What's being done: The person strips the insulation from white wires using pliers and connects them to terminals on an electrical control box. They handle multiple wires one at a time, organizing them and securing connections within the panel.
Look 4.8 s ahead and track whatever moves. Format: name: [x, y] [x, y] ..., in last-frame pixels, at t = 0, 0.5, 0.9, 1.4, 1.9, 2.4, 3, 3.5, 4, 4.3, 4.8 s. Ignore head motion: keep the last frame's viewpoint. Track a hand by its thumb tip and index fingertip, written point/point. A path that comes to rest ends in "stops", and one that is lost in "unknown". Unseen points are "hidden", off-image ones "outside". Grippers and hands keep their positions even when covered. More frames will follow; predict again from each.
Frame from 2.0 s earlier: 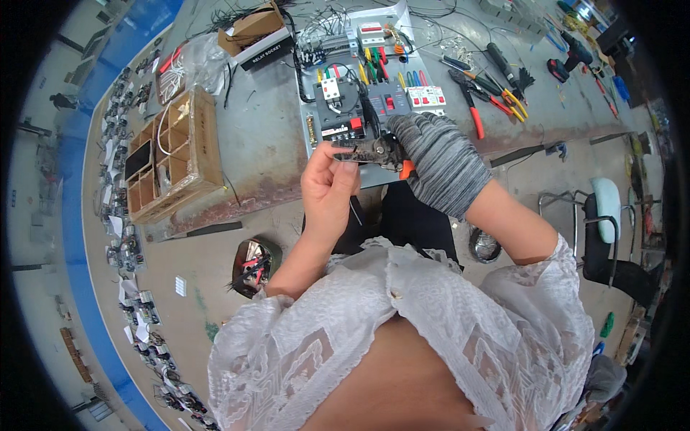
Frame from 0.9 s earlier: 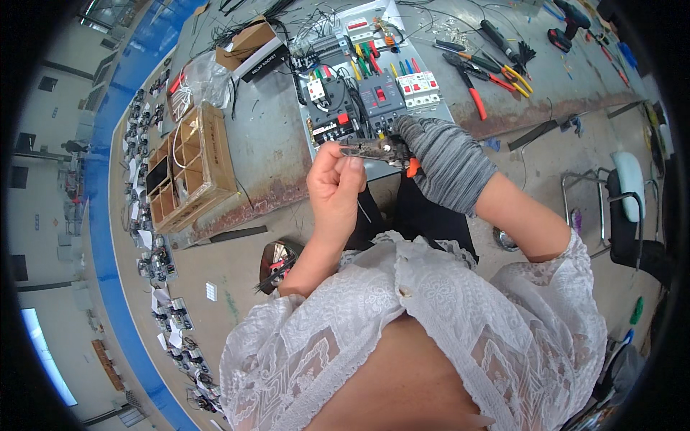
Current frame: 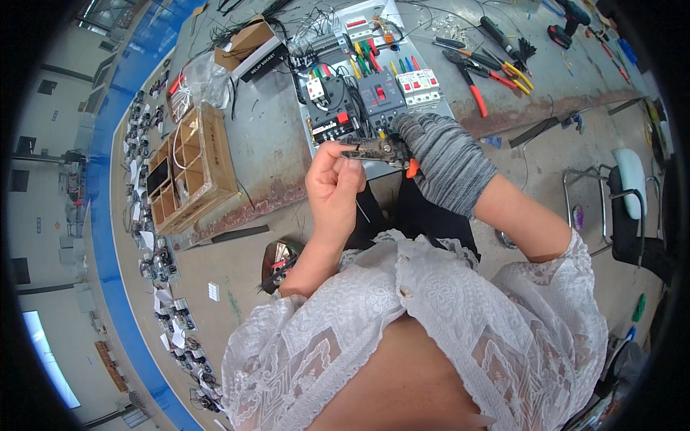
orange-handled wire stripper: [392, 152] [401, 151] [418, 164] [439, 164] [428, 152] [411, 124] [415, 125] [397, 143] [399, 144] [403, 145] [496, 114]
short wire with white sleeve: [360, 207] [367, 207] [374, 207] [385, 130] [350, 139] [345, 158] [340, 153] [336, 160] [337, 162] [341, 163] [359, 176]
left hand: [354, 157]/[354, 155] [366, 151]/[363, 154] [383, 152]/[387, 154] [384, 130]/[386, 130] [354, 144]/[355, 142] [370, 153]/[376, 154] [376, 139]/[376, 140] [366, 138]/[363, 137] [366, 140]/[364, 139] [373, 141]/[372, 141] [387, 161]/[391, 165]
right hand: [417, 160]/[400, 125] [427, 161]/[410, 129] [420, 191]/[403, 162] [408, 191]/[412, 168] [398, 179]/[401, 153] [393, 151]/[388, 120] [410, 139]/[413, 116] [417, 156]/[411, 128] [417, 159]/[410, 124] [419, 161]/[414, 137] [491, 127]/[504, 118]

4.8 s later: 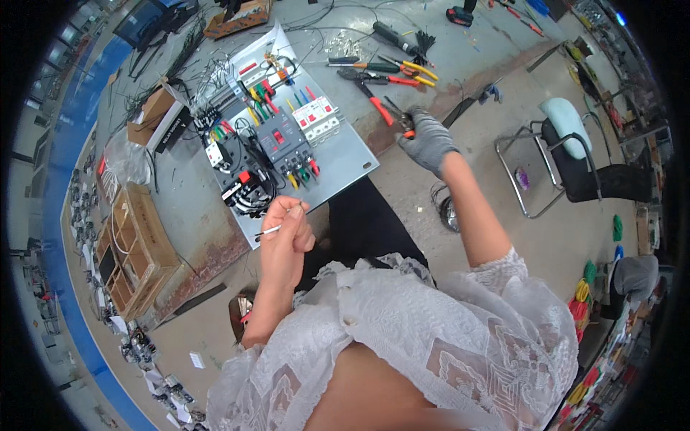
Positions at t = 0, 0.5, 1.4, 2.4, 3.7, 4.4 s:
orange-handled wire stripper: [403, 120] [360, 119] [367, 119] stops
short wire with white sleeve: [273, 230] [277, 222] [263, 189] [264, 195] hidden [262, 236]
small metal crimp terminal: hidden hidden hidden [285, 228] [290, 195] [293, 197]
left hand: [296, 207]/[301, 209] [299, 202]/[305, 206] [260, 197]/[270, 198] [253, 206]/[278, 189] unknown
right hand: [400, 134]/[412, 121] [353, 127]/[358, 109] [308, 220]/[305, 211] [299, 235]/[296, 226] [294, 188]/[291, 189] [297, 192]/[294, 189]

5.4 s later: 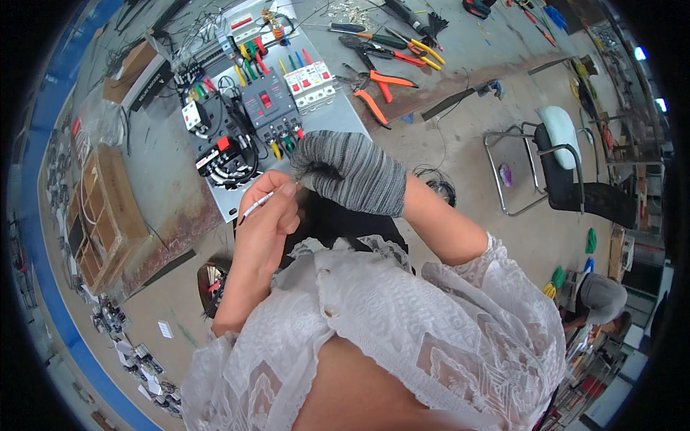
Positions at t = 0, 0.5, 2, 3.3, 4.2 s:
red-handled black crimping pliers: [370, 57] [371, 53] [401, 150] [269, 182] [264, 184]
short wire with white sleeve: [259, 204] [262, 194] [216, 210] [195, 230] [198, 232]
small metal crimp terminal: [298, 181] [298, 168] [239, 164] [204, 188] hidden
left hand: [291, 184]/[291, 190] [291, 170]/[293, 176] [234, 176]/[243, 176] [204, 198]/[209, 195] [205, 197]/[205, 197]
right hand: [306, 177]/[301, 164] [370, 65]/[384, 56] [421, 151]/[413, 134] [333, 195]/[293, 147] [328, 196]/[289, 154]

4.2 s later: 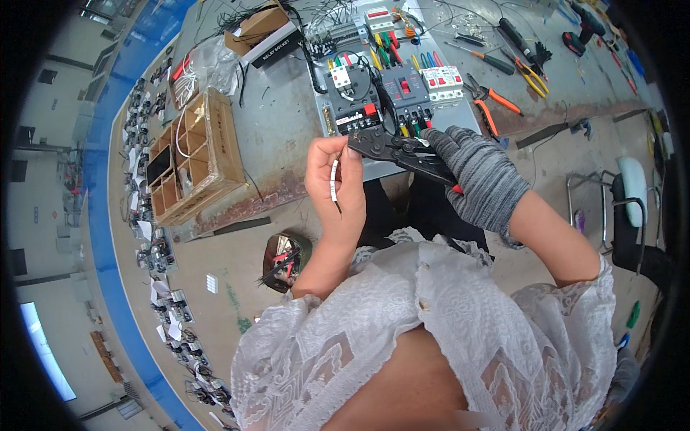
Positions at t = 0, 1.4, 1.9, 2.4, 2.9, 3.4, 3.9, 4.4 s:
red-handled black crimping pliers: [403, 154] [418, 142] [417, 148] [429, 149] [500, 125] [463, 139] [432, 158] [473, 122]
short wire with white sleeve: [334, 176] [337, 168] [345, 170] [350, 171] [421, 180] [415, 132] [408, 152] [401, 170]
small metal crimp terminal: hidden hidden hidden hidden hidden [408, 175] [423, 160] [436, 147]
left hand: [354, 145]/[352, 146] [368, 143]/[370, 145] [371, 144]/[374, 145] [376, 145]/[379, 146] [447, 185]/[448, 191] [404, 137]/[416, 135] [415, 152]/[434, 140] [431, 155]/[437, 161]
right hand: [455, 181]/[431, 134] [468, 150]/[439, 120] [467, 162]/[446, 126] [468, 153]/[451, 121] [474, 155]/[471, 143] [440, 175]/[442, 156] [433, 181]/[434, 155] [451, 159]/[448, 144]

